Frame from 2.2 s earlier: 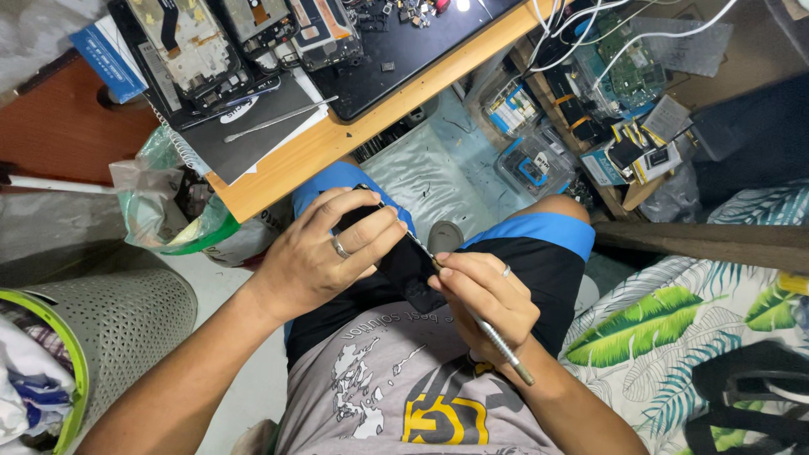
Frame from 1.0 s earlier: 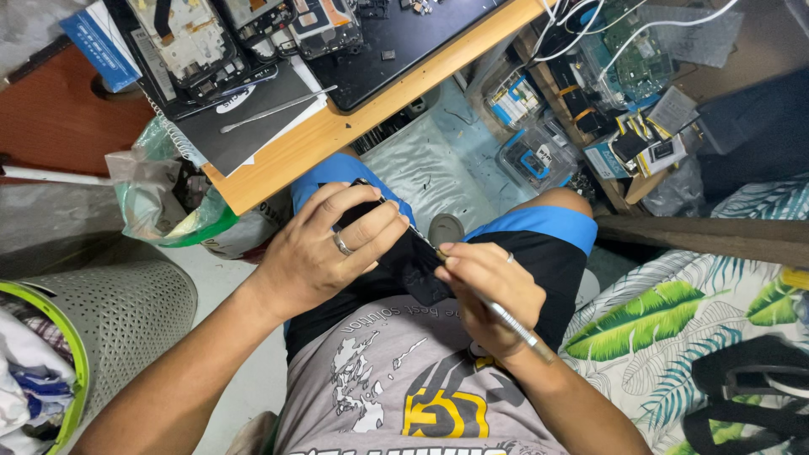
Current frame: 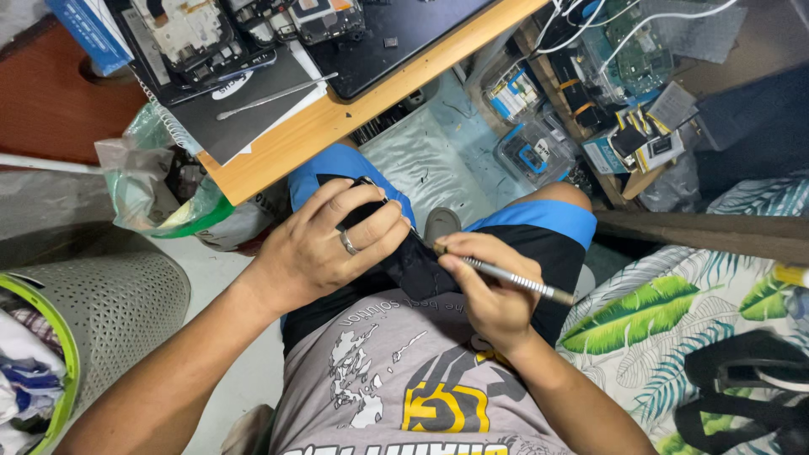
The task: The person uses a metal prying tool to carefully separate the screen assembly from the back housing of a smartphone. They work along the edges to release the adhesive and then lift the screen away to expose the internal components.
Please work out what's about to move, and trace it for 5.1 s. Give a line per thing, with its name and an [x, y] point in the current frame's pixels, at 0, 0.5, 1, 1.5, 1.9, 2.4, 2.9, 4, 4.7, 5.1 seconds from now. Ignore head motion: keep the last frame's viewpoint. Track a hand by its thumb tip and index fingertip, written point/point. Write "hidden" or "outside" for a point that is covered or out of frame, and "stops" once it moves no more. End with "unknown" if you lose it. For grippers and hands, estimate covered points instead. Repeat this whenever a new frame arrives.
black smartphone: [401, 248] [401, 249] [399, 253] [396, 266] [398, 270] [399, 269] [400, 271] [400, 272] [399, 271] [403, 266]
silver pen-shaped prying tool: [503, 274] [500, 249] [499, 249] [487, 307] [490, 245] [494, 285] [486, 230] [475, 240] [481, 244] [472, 235]
left hand: [376, 242]/[403, 222] [377, 248]/[404, 224] [381, 250]/[401, 233] [374, 269]/[398, 246] [374, 271]/[398, 251] [376, 269]/[400, 249] [378, 273]/[402, 253] [380, 278]/[411, 258] stops
right hand: [447, 254]/[453, 249] [448, 246]/[451, 237] [449, 250]/[448, 246] [429, 281]/[444, 273] [447, 257]/[444, 258] [443, 278]/[450, 274] [450, 251]/[446, 255] [441, 274]/[448, 273] [450, 277]/[452, 275] [443, 265]/[444, 269]

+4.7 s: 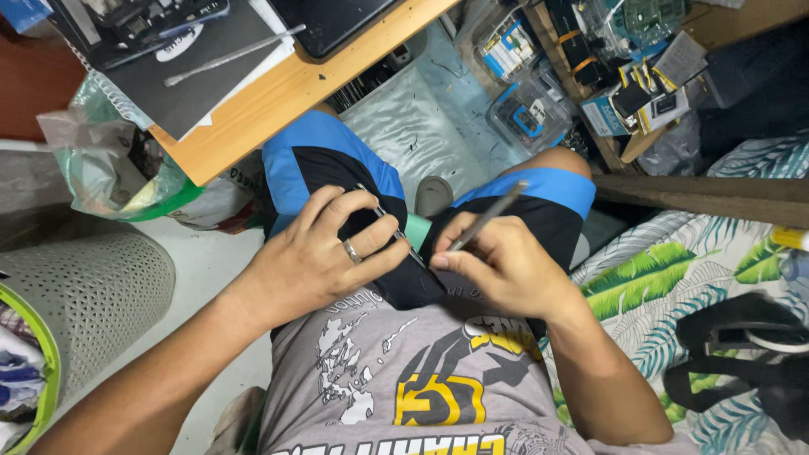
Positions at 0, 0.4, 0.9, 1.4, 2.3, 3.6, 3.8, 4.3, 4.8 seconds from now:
black smartphone: [392, 255] [396, 250] [395, 222] [397, 219] [403, 226] [408, 244] stops
silver pen-shaped prying tool: [477, 225] [467, 215] [522, 250] [538, 298] [533, 288] [523, 296] [517, 298] [502, 260] [470, 197]
left hand: [371, 262]/[400, 242] [369, 261]/[398, 244] [371, 234]/[393, 198] [374, 212]/[388, 203] [371, 211]/[399, 199] [377, 221]/[402, 216] [378, 220]/[406, 215] [386, 222]/[414, 219] [381, 224]/[415, 216]
right hand: [445, 260]/[447, 258] [437, 248]/[438, 252] [475, 246]/[478, 242] [467, 266]/[483, 256] [472, 273]/[479, 264] [469, 267]/[470, 243] [451, 273]/[461, 258] [454, 260]/[446, 257] [439, 229]/[436, 239]

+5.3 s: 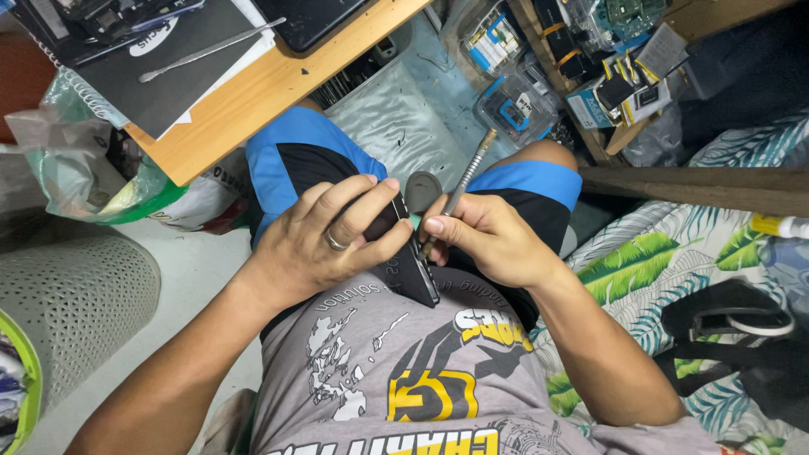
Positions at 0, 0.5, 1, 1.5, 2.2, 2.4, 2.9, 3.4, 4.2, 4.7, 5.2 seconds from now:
silver pen-shaped prying tool: [460, 188] [460, 188] [473, 202] [483, 215] [487, 223] [493, 244] [486, 315] [475, 300] [493, 232] [503, 239] [492, 266]
left hand: [379, 226]/[406, 223] [380, 237]/[412, 235] [380, 239]/[408, 235] [382, 248]/[412, 251] [376, 247]/[410, 244] [377, 249]/[411, 242] [377, 247]/[408, 239] [378, 246]/[410, 236] [382, 248]/[420, 242] [374, 256]/[394, 202] [440, 255]/[400, 158]
right hand: [437, 222]/[429, 235] [439, 217]/[430, 229] [449, 221]/[436, 234] [454, 230]/[438, 237] [450, 237]/[433, 240] [451, 247]/[439, 247] [424, 287]/[440, 266] [428, 275]/[438, 262] [446, 234]/[436, 235] [452, 234]/[447, 229] [442, 242]/[443, 238]

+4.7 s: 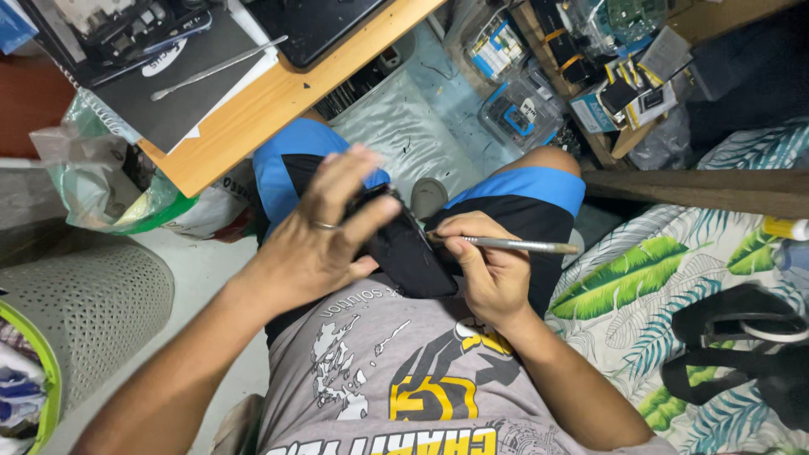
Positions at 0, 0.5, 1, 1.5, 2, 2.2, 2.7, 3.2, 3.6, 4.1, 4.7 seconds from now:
black smartphone: [403, 244] [410, 240] [415, 227] [413, 242] [416, 242] [416, 242] [417, 237] [420, 236] [417, 230] [412, 234] [410, 230]
silver pen-shaped prying tool: [501, 243] [489, 269] [490, 268] [515, 274] [504, 285] [494, 294] [503, 222] [510, 219] [515, 242] [491, 234] [489, 237]
left hand: [375, 260]/[389, 207] [439, 258]/[398, 164] [438, 267]/[419, 174] [440, 265]/[411, 169] [439, 263]/[410, 166] [440, 263]/[412, 164] [434, 254]/[401, 158] [431, 245]/[403, 162] [429, 241]/[397, 155] [430, 241]/[394, 156] [427, 252]/[383, 152]
right hand: [450, 237]/[445, 233] [440, 246]/[441, 242] [447, 230]/[451, 222] [470, 247]/[463, 245] [454, 251]/[454, 245] [447, 255]/[448, 251] [467, 225]/[456, 223] [475, 221]/[461, 219] [473, 240]/[464, 244] [453, 249]/[447, 256] [451, 258]/[447, 266]

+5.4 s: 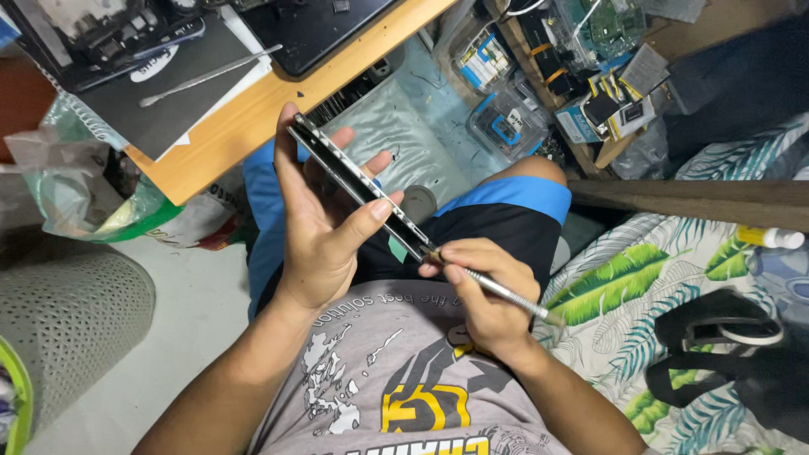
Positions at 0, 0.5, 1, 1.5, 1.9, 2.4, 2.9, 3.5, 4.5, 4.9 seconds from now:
silver pen-shaped prying tool: [496, 287] [482, 294] [492, 264] [484, 299] [493, 268] [496, 256] [495, 248] [434, 212] [425, 205] [432, 200]
left hand: [383, 210]/[291, 116] [376, 208]/[289, 118] [366, 205]/[287, 110] [361, 200]/[296, 112] [358, 202]/[288, 119] [359, 205]/[287, 114] [363, 210]/[289, 119] [398, 215]/[323, 119] [376, 220]/[317, 119] [375, 225]/[318, 121]
right hand: [449, 266]/[445, 255] [446, 269]/[444, 257] [450, 252]/[444, 242] [444, 259]/[446, 246] [447, 249]/[442, 242] [450, 242]/[443, 233] [455, 235]/[447, 225] [405, 231]/[411, 197] [410, 210]/[406, 204] [419, 209]/[413, 202]

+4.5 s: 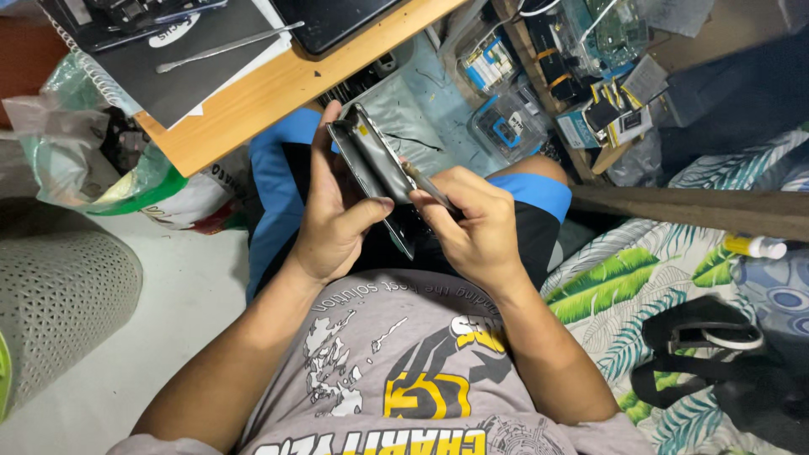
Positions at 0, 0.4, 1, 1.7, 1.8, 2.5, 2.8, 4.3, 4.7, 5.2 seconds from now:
black smartphone: [380, 177] [382, 178] [382, 181] [376, 195] [375, 195] [376, 201] [379, 202] [370, 214] [371, 211] [378, 211]
silver pen-shaped prying tool: [436, 195] [443, 191] [452, 188] [437, 213] [435, 213] [443, 228] [454, 224] [421, 242] [439, 231] [442, 232]
left hand: [387, 207]/[335, 105] [386, 211]/[336, 107] [381, 217]/[335, 111] [360, 175]/[340, 144] [361, 175]/[340, 147] [363, 177]/[345, 144] [354, 175]/[341, 155] [335, 159]/[330, 151] [339, 141]/[334, 148] [341, 137]/[331, 146]
right hand: [421, 199]/[418, 192] [430, 198]/[425, 192] [435, 196]/[429, 191] [420, 208]/[424, 202] [419, 210]/[420, 202] [418, 214]/[423, 208] [423, 210]/[428, 209] [408, 231]/[415, 219] [411, 220]/[418, 217] [414, 222]/[421, 216]

